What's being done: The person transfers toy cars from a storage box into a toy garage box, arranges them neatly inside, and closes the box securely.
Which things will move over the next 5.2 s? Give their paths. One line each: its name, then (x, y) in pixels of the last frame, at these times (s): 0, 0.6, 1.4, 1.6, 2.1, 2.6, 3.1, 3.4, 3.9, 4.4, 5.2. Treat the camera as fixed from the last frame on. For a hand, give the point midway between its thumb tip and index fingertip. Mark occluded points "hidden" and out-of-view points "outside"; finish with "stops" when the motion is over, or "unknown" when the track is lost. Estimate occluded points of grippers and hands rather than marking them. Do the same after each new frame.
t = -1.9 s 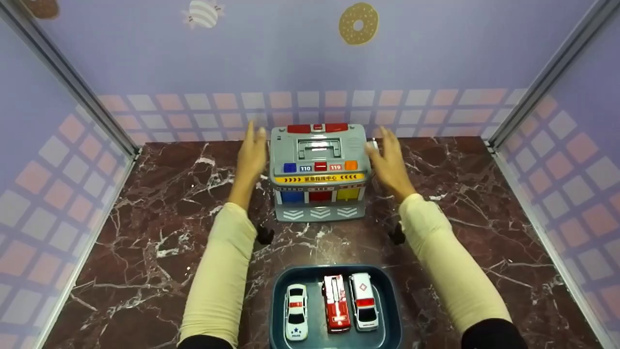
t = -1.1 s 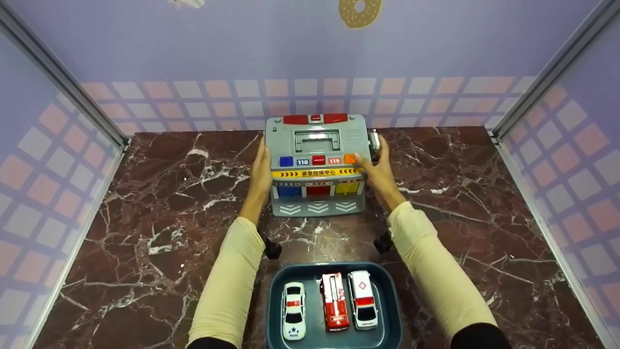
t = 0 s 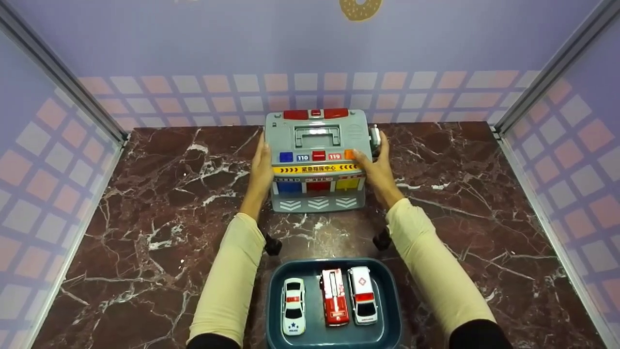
right hand: (364, 136) (365, 137) (364, 137) (365, 137) (365, 138) (365, 139) (364, 138) (364, 138) (364, 137) (367, 139) (373, 147)

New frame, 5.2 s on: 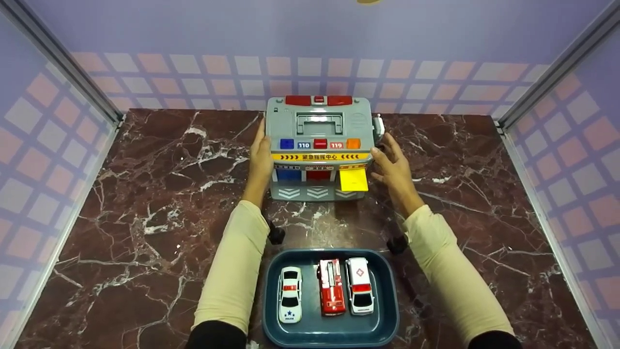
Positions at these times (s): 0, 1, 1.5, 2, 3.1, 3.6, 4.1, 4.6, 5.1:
right hand: (376, 137) (379, 147) (378, 154) (379, 163) (376, 178) (376, 183) (375, 190) (375, 196) (374, 202)

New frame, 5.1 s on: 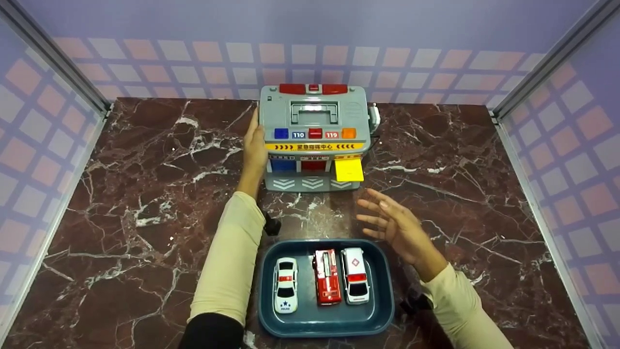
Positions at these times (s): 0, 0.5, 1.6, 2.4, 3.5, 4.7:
right hand: (369, 193) (369, 197) (371, 209) (369, 221) (366, 233) (348, 263)

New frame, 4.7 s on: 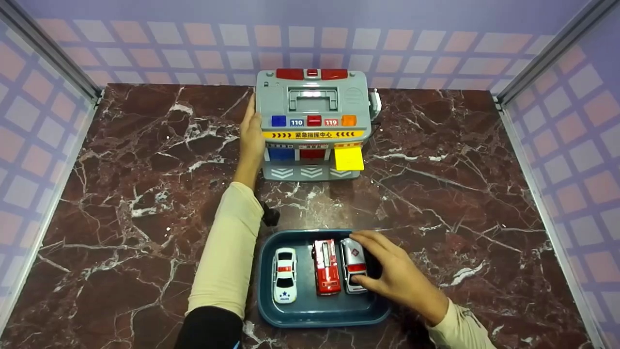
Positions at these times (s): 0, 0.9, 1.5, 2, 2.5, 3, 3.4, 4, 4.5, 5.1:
right hand: (348, 253) (347, 255) (349, 255) (349, 256) (349, 260) (348, 266) (346, 267) (350, 262) (351, 257) (353, 249)

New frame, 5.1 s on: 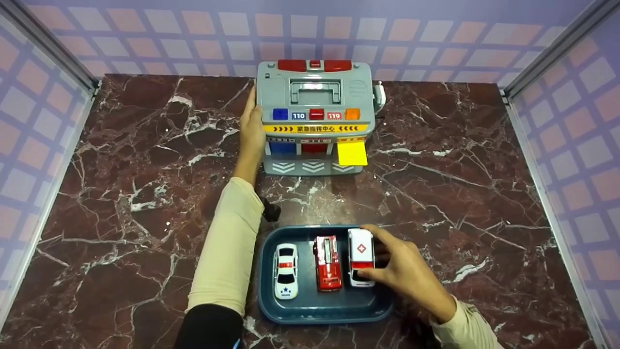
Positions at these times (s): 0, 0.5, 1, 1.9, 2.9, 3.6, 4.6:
white toy ambulance: (361, 258) (362, 252) (362, 249) (364, 239) (368, 226) (370, 215) (366, 206)
right hand: (355, 246) (356, 240) (357, 236) (361, 225) (366, 210) (369, 203) (366, 195)

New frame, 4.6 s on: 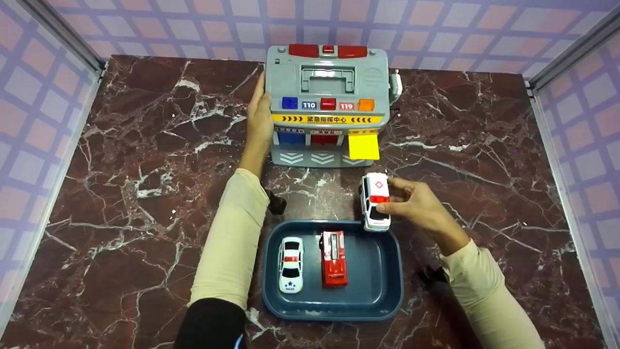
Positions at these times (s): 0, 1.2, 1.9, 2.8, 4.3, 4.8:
white toy ambulance: (376, 202) (374, 194) (371, 190) (366, 186) (361, 180) (361, 177)
right hand: (376, 190) (376, 182) (370, 178) (366, 172) (356, 170) (356, 167)

